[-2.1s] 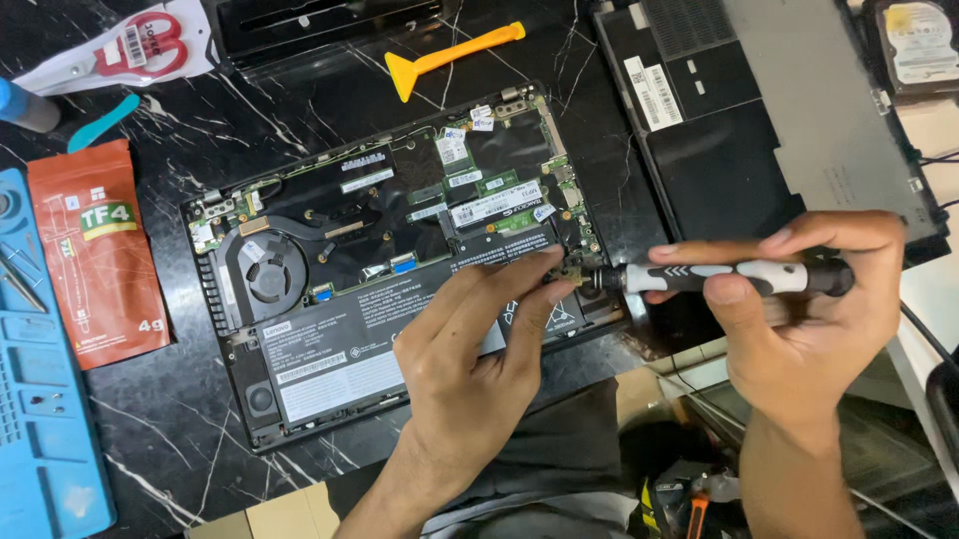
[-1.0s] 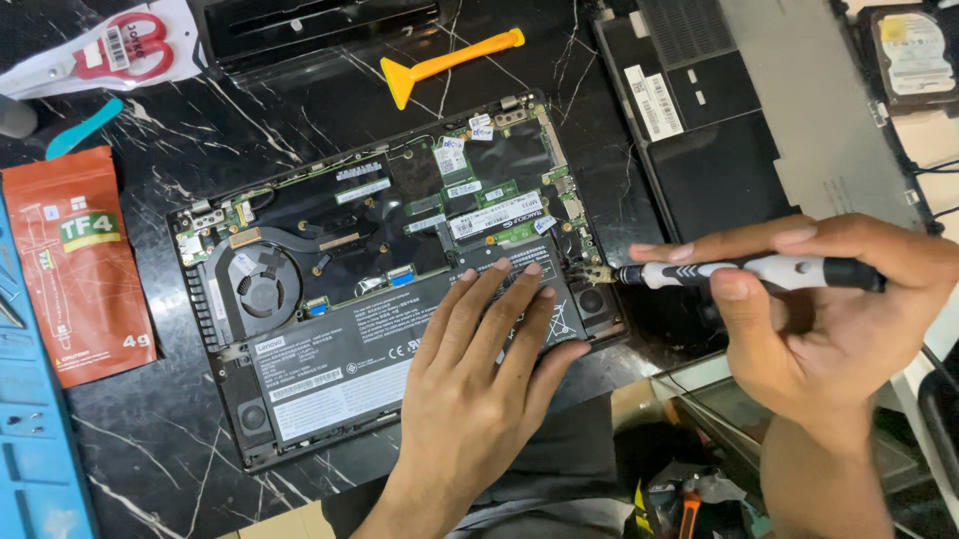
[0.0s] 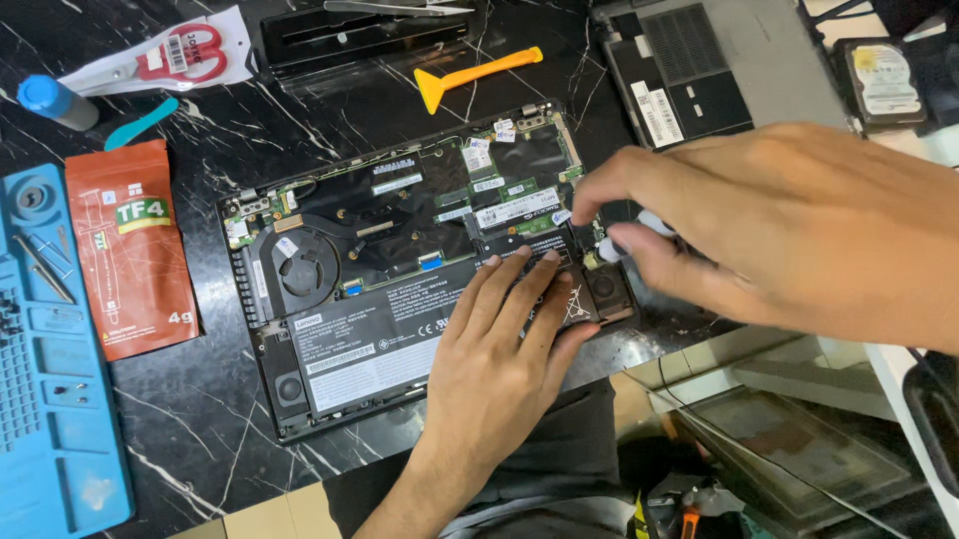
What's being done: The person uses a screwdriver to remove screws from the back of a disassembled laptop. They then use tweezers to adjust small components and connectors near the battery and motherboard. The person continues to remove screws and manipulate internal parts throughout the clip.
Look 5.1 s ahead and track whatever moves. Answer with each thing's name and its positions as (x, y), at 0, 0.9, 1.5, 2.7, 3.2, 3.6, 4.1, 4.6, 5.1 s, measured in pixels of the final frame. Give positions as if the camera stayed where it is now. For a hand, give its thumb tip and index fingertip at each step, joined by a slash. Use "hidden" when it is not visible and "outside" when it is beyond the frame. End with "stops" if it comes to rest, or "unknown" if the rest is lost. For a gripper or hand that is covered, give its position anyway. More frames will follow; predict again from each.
black and white precision screwdriver: (653, 229) (665, 218) (674, 231) (667, 226) (658, 233) (658, 232) (655, 255) (661, 245) (661, 241)
right hand: (636, 244)/(604, 200) (649, 240)/(616, 176) (681, 253)/(654, 190) (675, 260)/(633, 187) (692, 259)/(637, 195) (609, 272)/(627, 188) (659, 297)/(630, 214) (644, 248)/(635, 197) (624, 242)/(645, 211)

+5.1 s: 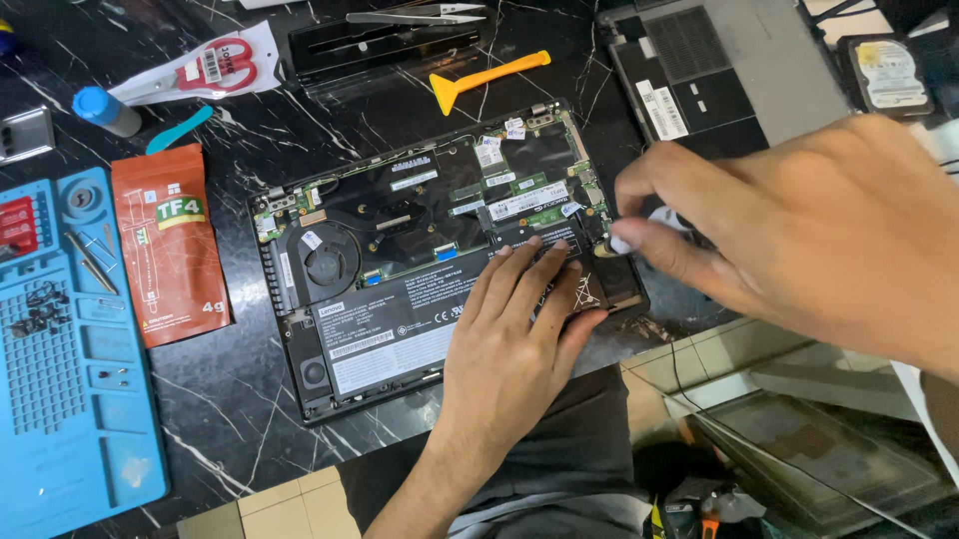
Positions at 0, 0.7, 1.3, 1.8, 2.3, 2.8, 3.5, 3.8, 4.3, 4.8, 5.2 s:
black and white precision screwdriver: (667, 222) (669, 222) (690, 208) (771, 228) (667, 285) (651, 297) (663, 300) (674, 221) (632, 194) (668, 161) (691, 201)
left hand: (606, 315)/(576, 273) (607, 311)/(577, 272) (609, 314)/(578, 272) (587, 300)/(566, 280) (510, 309)/(505, 306) (494, 329)/(489, 326) (522, 320)/(514, 300) (530, 302)/(511, 279) (531, 298)/(504, 273) (538, 301)/(507, 275) (546, 298)/(519, 275)
right hand: (631, 223)/(651, 193) (701, 253)/(660, 194) (647, 233)/(684, 185) (793, 220)/(823, 201) (703, 279)/(728, 261) (670, 297)/(710, 291) (660, 312)/(698, 294) (685, 204)/(732, 207) (643, 169)/(694, 159) (688, 139)/(731, 141) (672, 215)/(710, 201)

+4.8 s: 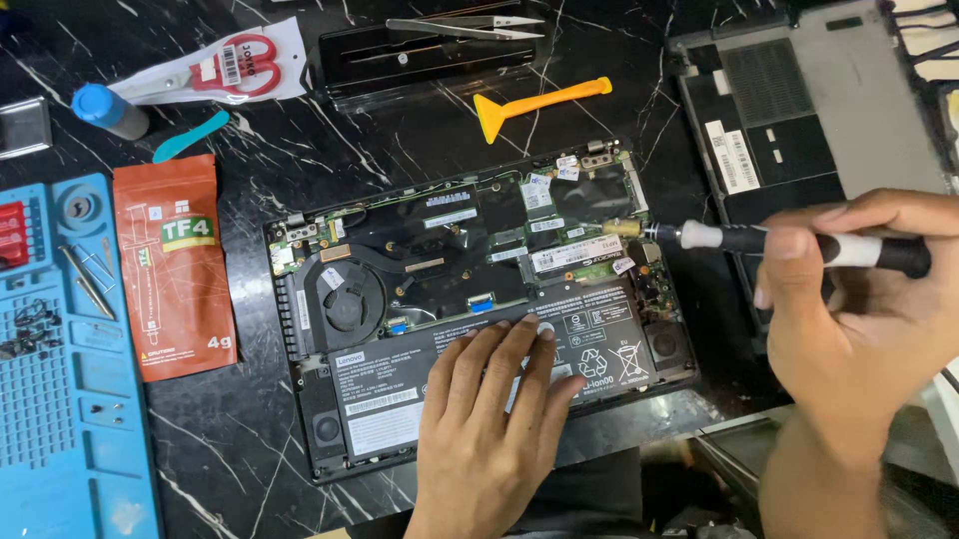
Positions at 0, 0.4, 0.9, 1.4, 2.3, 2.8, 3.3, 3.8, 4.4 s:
black and white precision screwdriver: (757, 241) (771, 281) (722, 291) (674, 220) stops
left hand: (585, 377)/(551, 343) (595, 375)/(566, 347) (581, 383)/(587, 357) (502, 401)/(473, 365) (420, 433)/(325, 405) (428, 432)/(322, 399) (458, 447)/(371, 389) (476, 454)/(501, 403) (531, 418)/(517, 362)
right hand: (787, 221)/(839, 228) (744, 290)/(794, 284) (723, 303)/(733, 283) (668, 352)/(690, 313) (596, 405)/(600, 276) (615, 399)/(606, 269) (609, 400)/(601, 271) (602, 402)/(605, 275) (542, 363)/(529, 295)

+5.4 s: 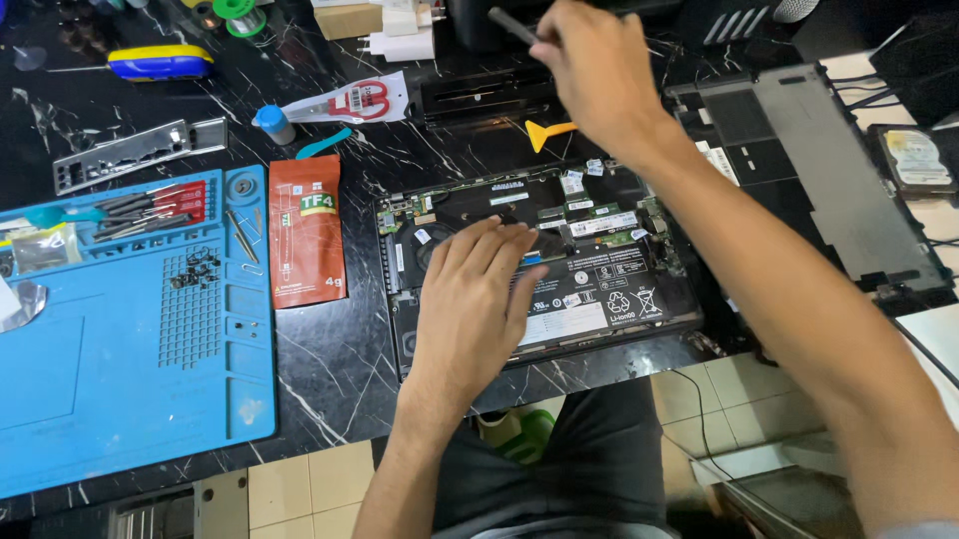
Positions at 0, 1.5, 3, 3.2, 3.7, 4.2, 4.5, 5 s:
metal tweezers: (521, 31) (762, 243) (711, 285) (730, 272) (724, 274) (783, 221) (704, 190) (686, 190)
left hand: (543, 268)/(534, 234) (659, 315)/(641, 291) (659, 318)/(641, 291) (657, 318)/(639, 291) (655, 316)/(627, 295) (652, 318)/(623, 300) (650, 317)/(620, 295) (650, 316)/(617, 295)
right hand: (533, 51)/(539, 44) (728, 260)/(761, 258) (706, 345)/(709, 304) (727, 314)/(744, 292) (718, 332)/(738, 311) (756, 241)/(816, 212) (682, 207)/(717, 190) (665, 208)/(700, 194)

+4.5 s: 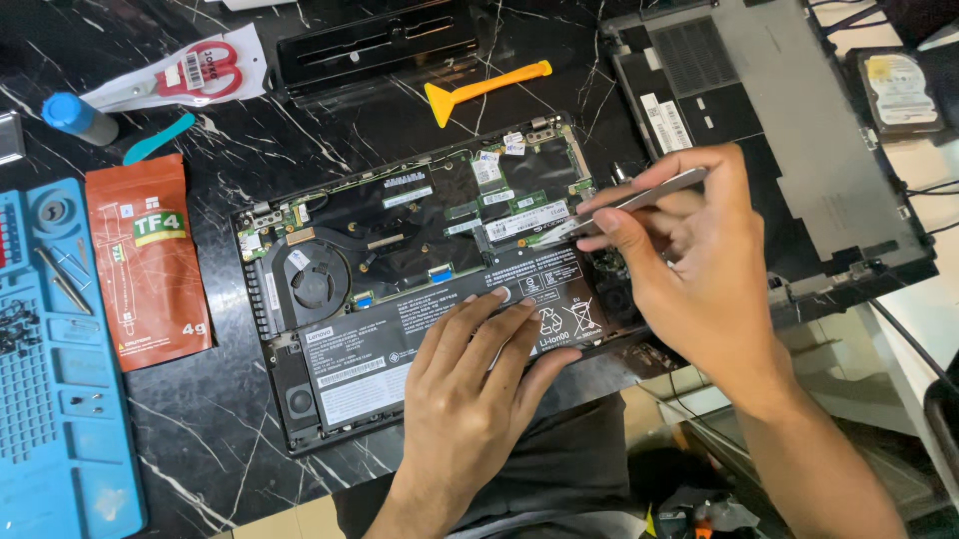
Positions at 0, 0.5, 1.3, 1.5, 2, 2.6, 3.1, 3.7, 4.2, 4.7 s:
metal tweezers: (622, 205) (610, 199) (565, 202) (558, 200) (554, 196) (555, 191) (509, 209) (463, 204) (461, 204) (557, 194)
left hand: (575, 349)/(536, 327) (574, 348)/(533, 326) (573, 348)/(530, 325) (572, 348)/(529, 326) (575, 346)/(529, 324) (577, 345)/(530, 324) (537, 362)/(497, 345) (522, 368)/(482, 342) (519, 364)/(480, 341) (515, 373)/(472, 346)
right hand: (605, 210)/(648, 186) (589, 206)/(631, 185) (551, 213)/(586, 177) (545, 210)/(578, 175) (541, 206)/(573, 168) (544, 192)/(573, 163) (499, 219)/(514, 181) (456, 223)/(447, 174) (448, 219)/(446, 180) (539, 198)/(529, 200)

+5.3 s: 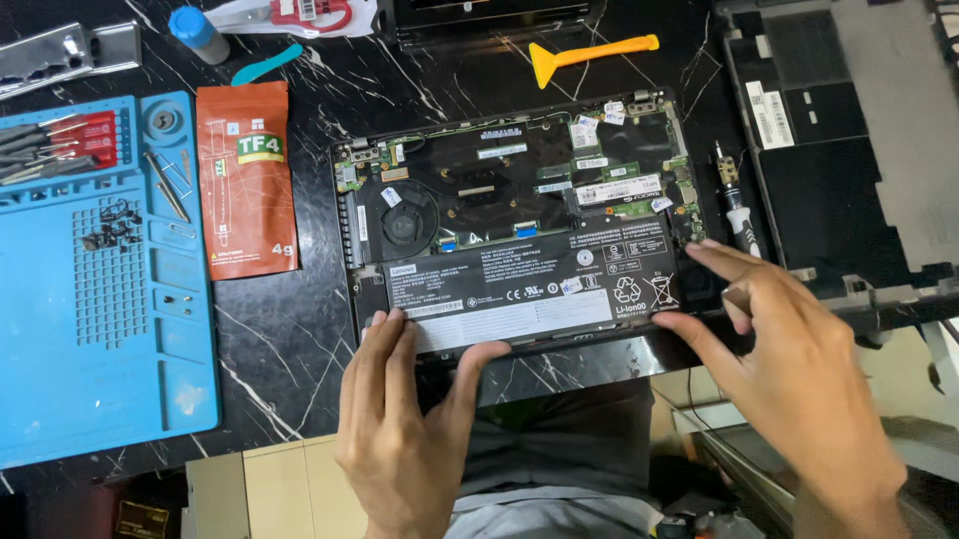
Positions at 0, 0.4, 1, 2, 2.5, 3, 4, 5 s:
left hand: (499, 343)/(416, 333) (498, 347)/(414, 338) (487, 355)/(406, 327) (481, 351)/(370, 309) (484, 350)/(370, 312) (480, 352)/(367, 303) (549, 339)/(519, 244) (555, 333)/(519, 230)
right hand: (670, 328)/(707, 258) (654, 330)/(714, 339) (661, 345)/(694, 266) (658, 338)/(702, 315) (653, 326)/(706, 323) (658, 330)/(691, 267) (649, 326)/(715, 292) (648, 327)/(667, 277)

